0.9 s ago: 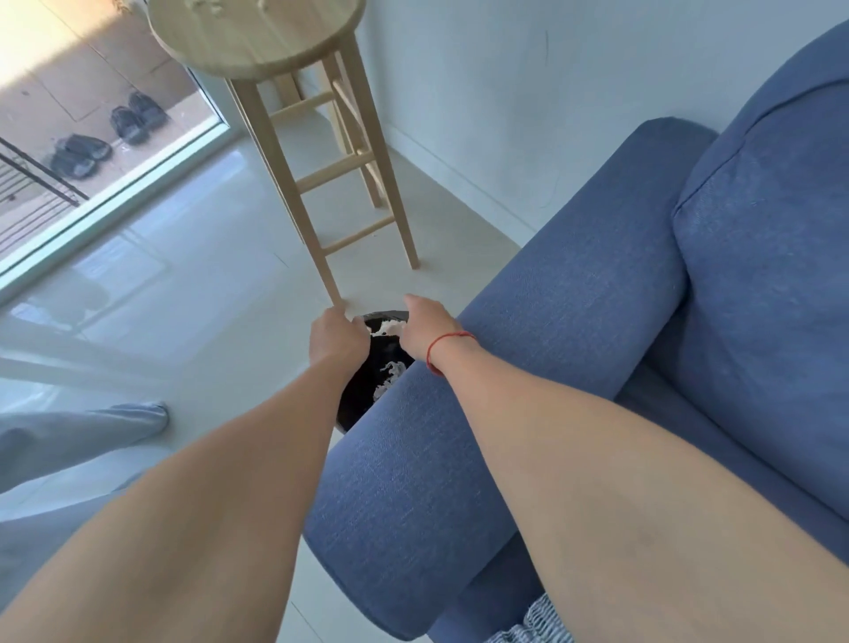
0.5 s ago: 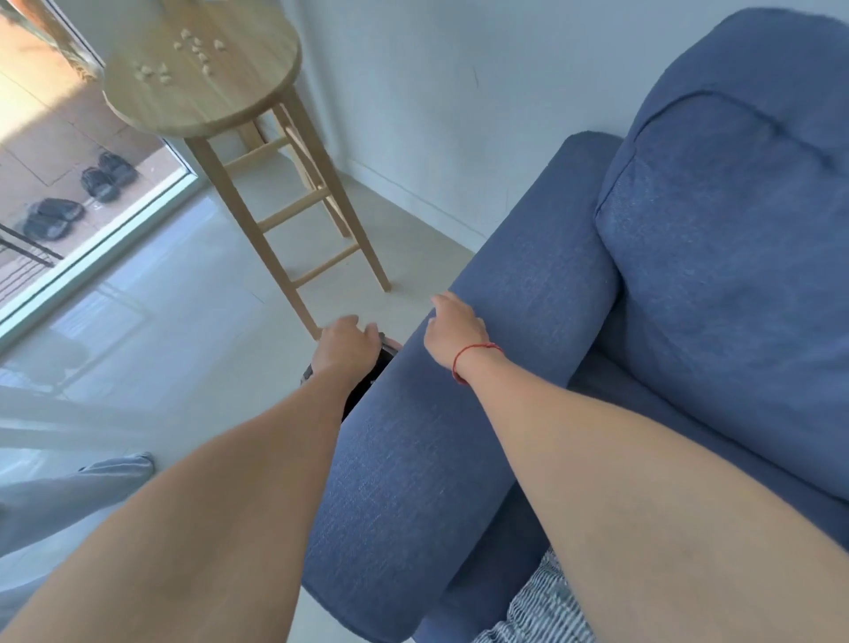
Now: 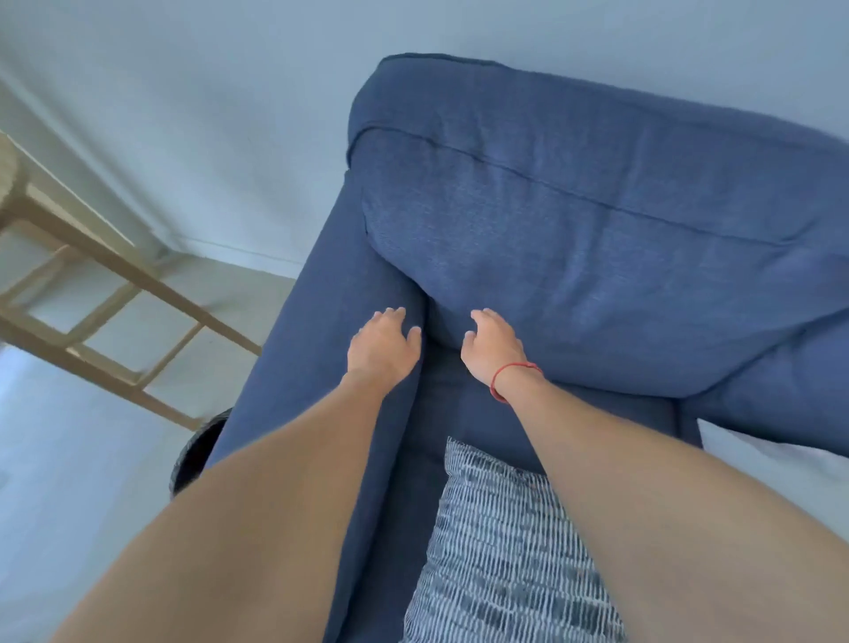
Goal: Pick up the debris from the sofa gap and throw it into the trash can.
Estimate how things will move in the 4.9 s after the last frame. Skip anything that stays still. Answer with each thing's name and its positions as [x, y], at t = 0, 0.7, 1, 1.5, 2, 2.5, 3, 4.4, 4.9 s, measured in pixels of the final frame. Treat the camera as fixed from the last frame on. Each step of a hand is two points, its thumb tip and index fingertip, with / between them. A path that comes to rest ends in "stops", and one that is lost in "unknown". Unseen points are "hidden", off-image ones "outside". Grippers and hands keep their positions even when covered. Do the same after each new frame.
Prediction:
small white debris scrap: hidden hidden hidden hidden [583, 396] [534, 381] [471, 361] hidden hidden
left hand: [414, 325]/[399, 310] [576, 412]/[557, 387] [571, 419]/[547, 377] [568, 419]/[545, 378] [562, 414]/[546, 376] [571, 404]/[576, 407] [461, 362]/[471, 367] [217, 392]/[213, 395] [490, 385]/[466, 378]
right hand: [475, 332]/[476, 325] [623, 422]/[624, 411] [605, 408]/[605, 387] [591, 406]/[592, 391] [607, 407]/[582, 382] [610, 429]/[613, 401] [526, 370]/[529, 353] [286, 400]/[297, 362] [547, 394]/[570, 369]

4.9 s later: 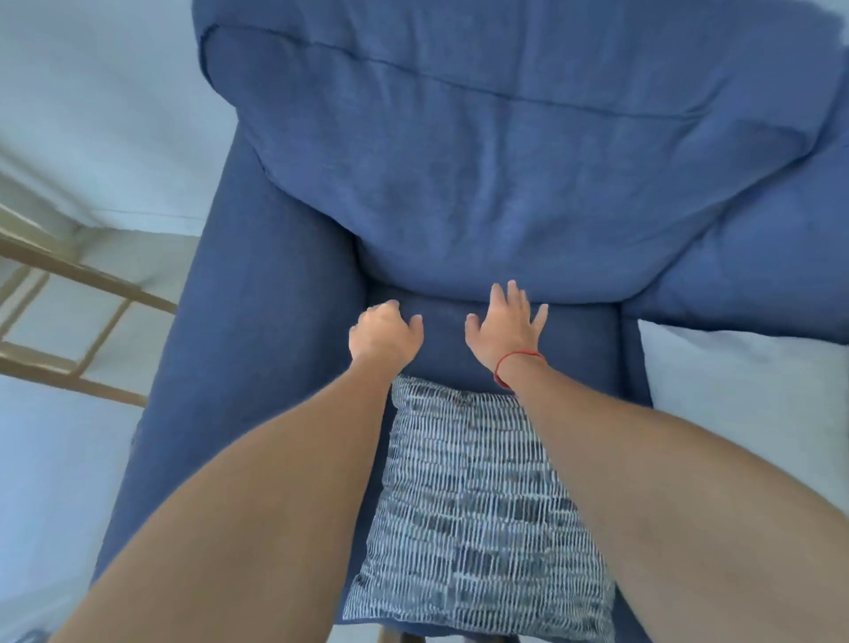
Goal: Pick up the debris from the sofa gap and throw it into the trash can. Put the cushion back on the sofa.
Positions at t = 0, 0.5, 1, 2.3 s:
blue and white patterned cushion: [484, 510] [483, 509] [488, 401] [493, 287]
left hand: [415, 313]/[394, 310] [475, 425]/[399, 408] [463, 323]/[430, 324] [452, 234]/[434, 223]
right hand: [474, 314]/[497, 286] [541, 424]/[610, 422] [579, 335]/[594, 334] [628, 253]/[617, 260]

